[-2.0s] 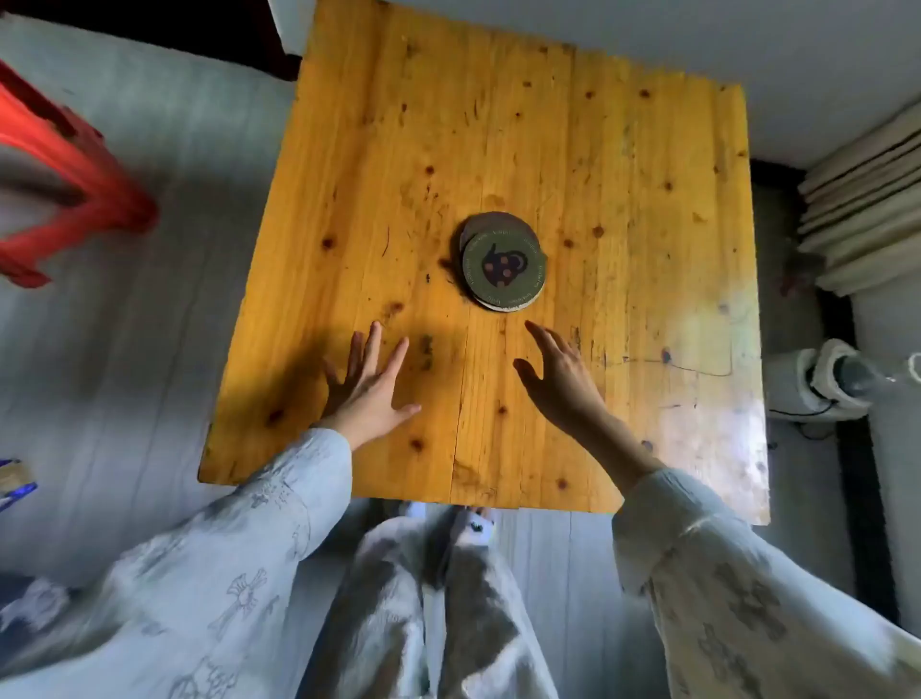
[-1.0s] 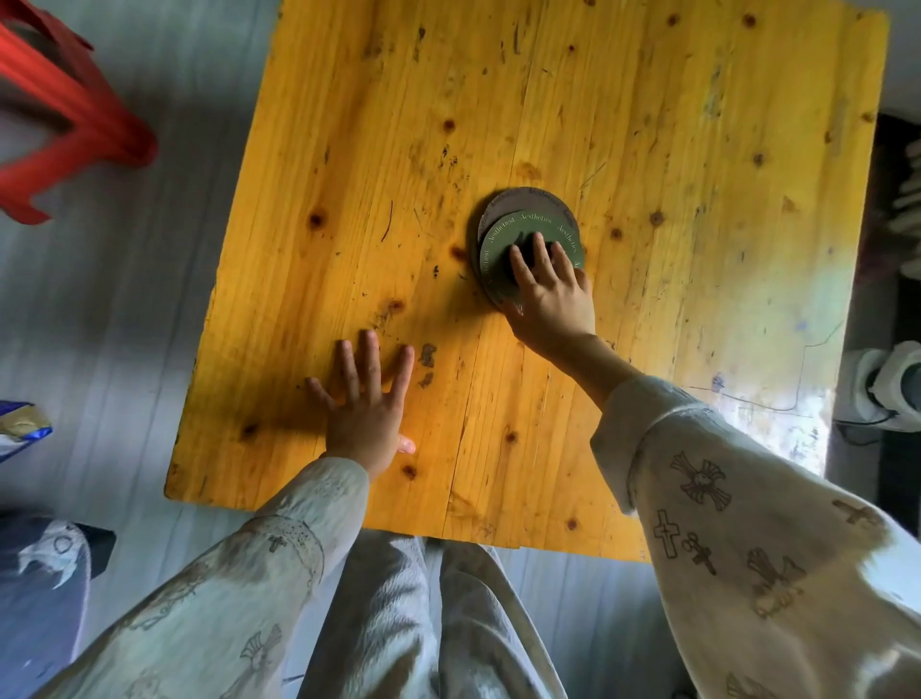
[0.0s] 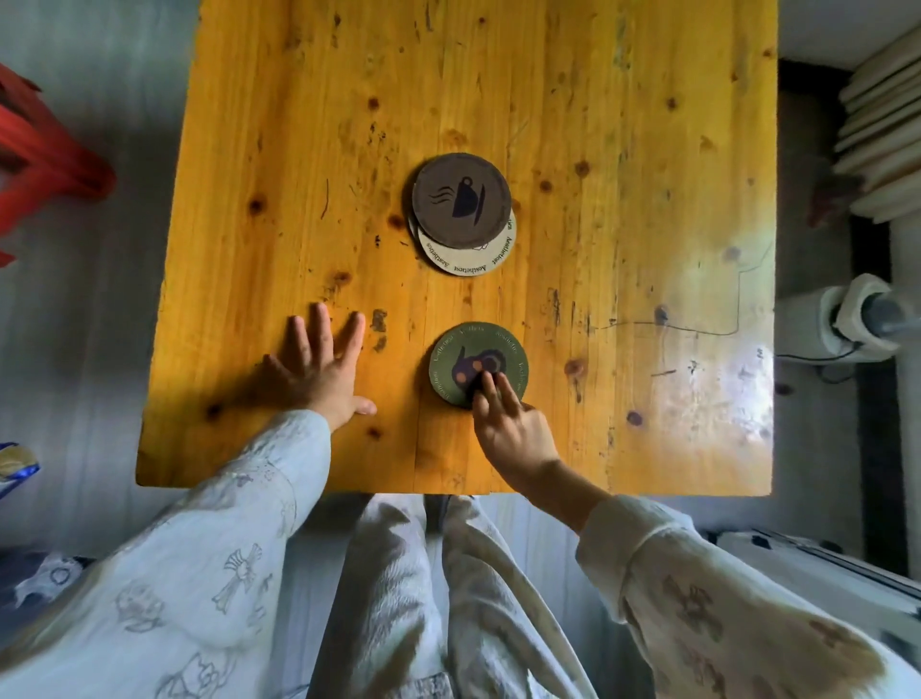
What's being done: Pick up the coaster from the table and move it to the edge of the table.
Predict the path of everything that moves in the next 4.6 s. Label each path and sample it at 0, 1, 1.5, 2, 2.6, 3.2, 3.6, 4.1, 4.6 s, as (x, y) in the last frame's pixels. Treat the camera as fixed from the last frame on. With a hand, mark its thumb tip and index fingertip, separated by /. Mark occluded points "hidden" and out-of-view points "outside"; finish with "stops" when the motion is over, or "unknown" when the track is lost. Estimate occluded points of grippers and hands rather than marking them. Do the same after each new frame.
green teapot coaster: (478, 365) (491, 387) (495, 413) (494, 435) stops
left hand: (378, 403)/(358, 310) (443, 416)/(451, 353) (453, 456)/(461, 394) (459, 487)/(463, 425) (460, 461)/(464, 417) (730, 555)/(728, 512) outside outside outside/(920, 262)
right hand: (499, 454)/(498, 414) (550, 397)/(531, 394) (558, 414)/(538, 411) (555, 436)/(539, 430) (583, 478)/(562, 472) (920, 655)/(884, 635) outside outside outside

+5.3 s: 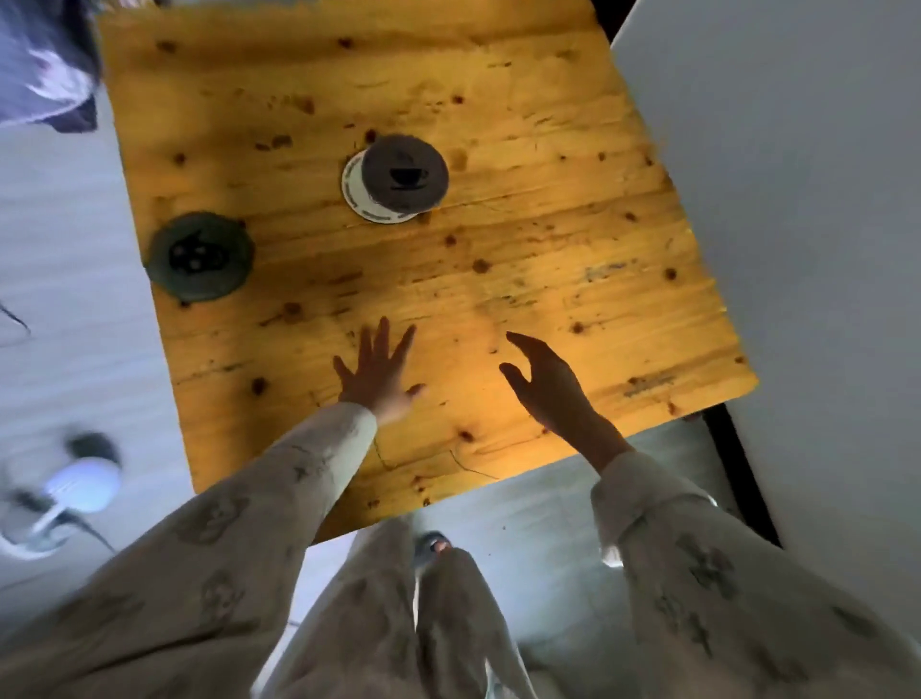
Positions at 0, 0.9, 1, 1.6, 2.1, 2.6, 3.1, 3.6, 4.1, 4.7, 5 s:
brown coffee cup coaster: (404, 173) (404, 171) (406, 172) (461, 292) (492, 362) (516, 403) (518, 407) (518, 418) stops
left hand: (427, 383)/(412, 322) (427, 376)/(388, 295) (427, 375)/(389, 296) (427, 375)/(389, 296) (423, 373)/(396, 310) (485, 429)/(479, 366) (492, 428)/(482, 376) (492, 448)/(488, 392) (458, 367)/(442, 321) (408, 324)/(356, 241) (411, 323)/(355, 237)
right hand: (504, 363)/(510, 332) (454, 197)/(425, 173) (450, 196)/(427, 178) (508, 331)/(492, 312) (544, 413)/(522, 384) (574, 442)/(542, 416) (569, 397)/(543, 393) (570, 406)/(546, 400) (544, 352)/(538, 345) (427, 206)/(426, 204) (415, 209)/(421, 210)

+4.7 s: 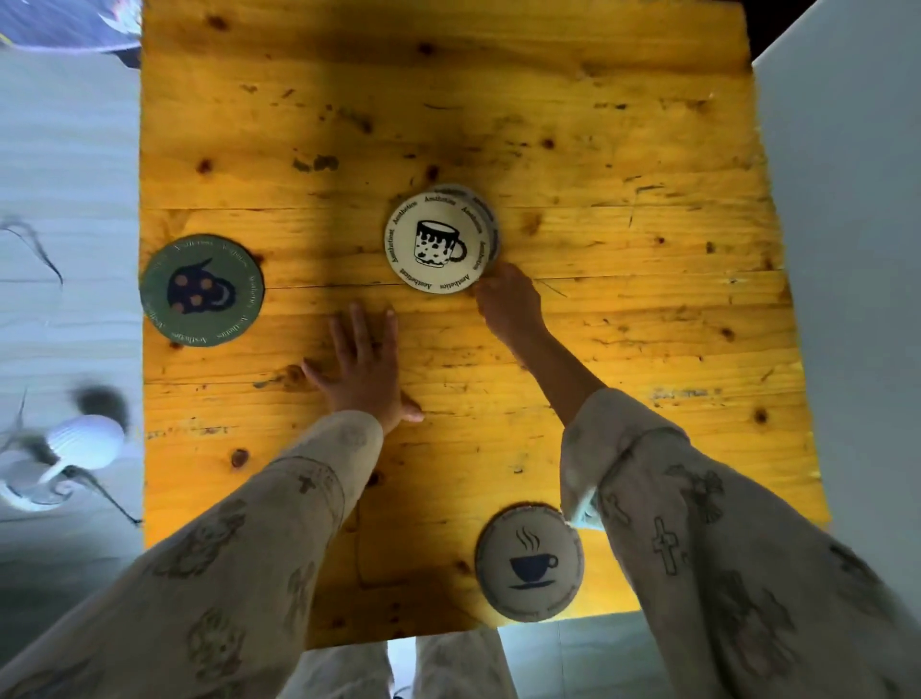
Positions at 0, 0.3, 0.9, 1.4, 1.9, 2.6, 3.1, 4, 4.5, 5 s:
cream mug coaster: (437, 242) (435, 235) (555, 280) (662, 290) (679, 284) (709, 287) (724, 275) (740, 269) stops
left hand: (426, 414)/(386, 306) (429, 415)/(385, 302) (428, 415)/(389, 305) (601, 349)/(607, 284) (674, 332)/(656, 269) (687, 328)/(693, 281) (703, 315)/(707, 273) (718, 308)/(731, 263) (576, 383)/(563, 327) (134, 527)/(136, 466)
right hand: (479, 281)/(480, 272) (465, 276)/(472, 275) (593, 301)/(601, 300) (712, 305)/(702, 313) (745, 349)/(751, 324) (742, 349)/(752, 322) (741, 348)/(751, 322) (741, 349)/(750, 322) (669, 390)/(687, 355) (271, 468)/(292, 408)

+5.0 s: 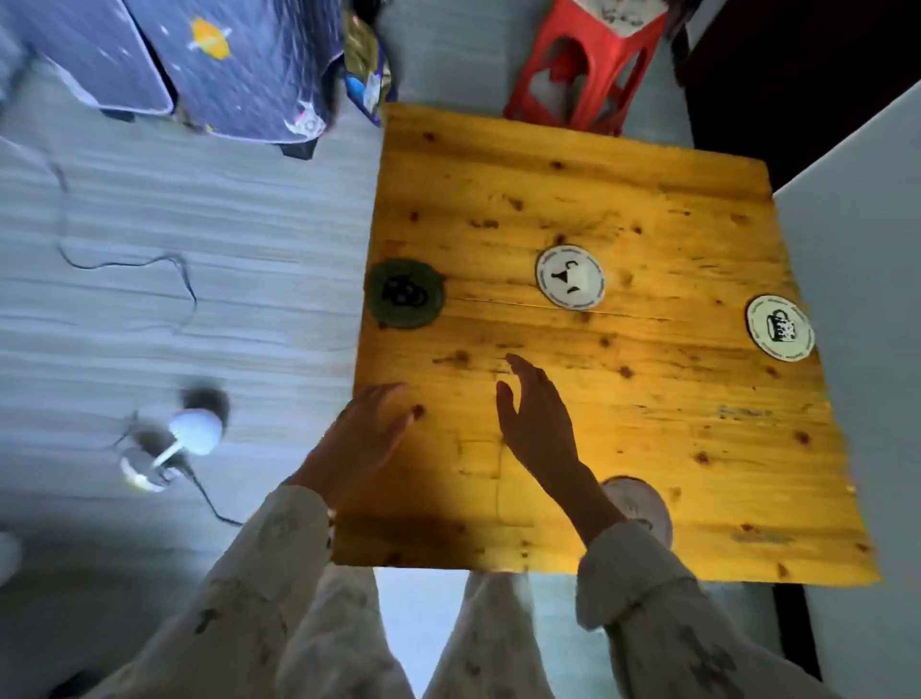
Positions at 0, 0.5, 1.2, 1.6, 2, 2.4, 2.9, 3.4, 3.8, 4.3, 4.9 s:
gray kettle coaster: (570, 277) (570, 277) (570, 277) (570, 277) (570, 277) (570, 277) (570, 277) (570, 277) (569, 281) (586, 235) (587, 218)
left hand: (408, 410)/(403, 377) (222, 377)/(230, 345) (199, 97)/(221, 85) outside outside outside (607, 19)/(623, 32) (605, 159)/(646, 177) (572, 170)/(634, 186) (573, 169)/(637, 181) (612, 191)/(640, 221)
right hand: (500, 383)/(507, 353) (324, 362)/(338, 329) (286, 108)/(302, 93) outside outside outside (628, 57)/(642, 71) (601, 222)/(611, 246) (597, 264)/(596, 304) (598, 219)/(617, 247) (560, 216)/(563, 236)

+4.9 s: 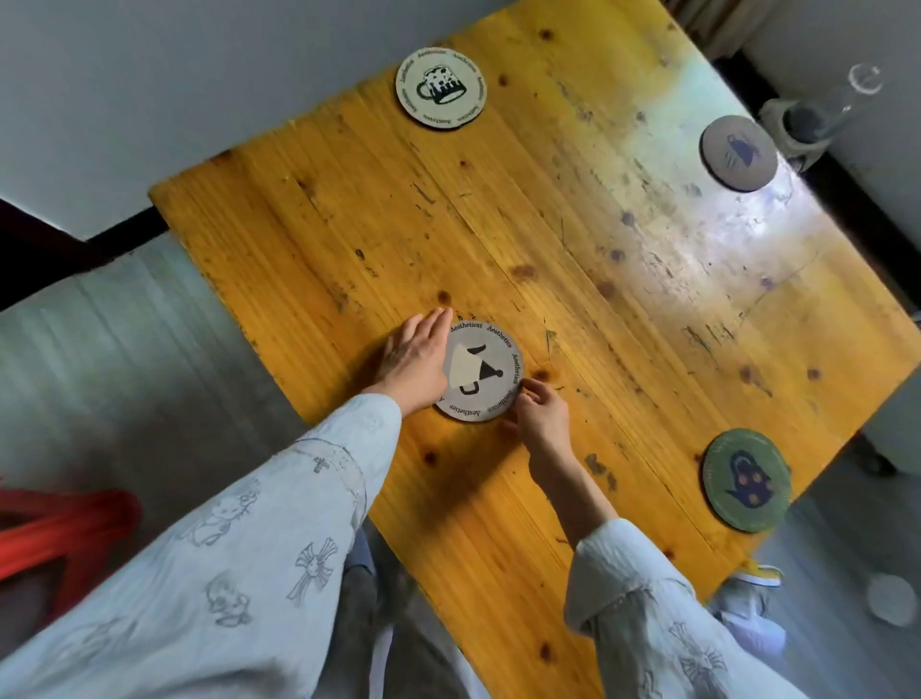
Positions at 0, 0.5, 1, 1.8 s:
gray kettle coaster: (473, 370) (430, 377) (376, 397) (369, 409)
left hand: (427, 364)/(448, 302) (361, 415)/(385, 345) (302, 453)/(323, 382) (325, 431)/(316, 380)
right hand: (522, 398)/(519, 381) (484, 368)/(473, 357) (424, 374)/(425, 364) (424, 393)/(421, 384)

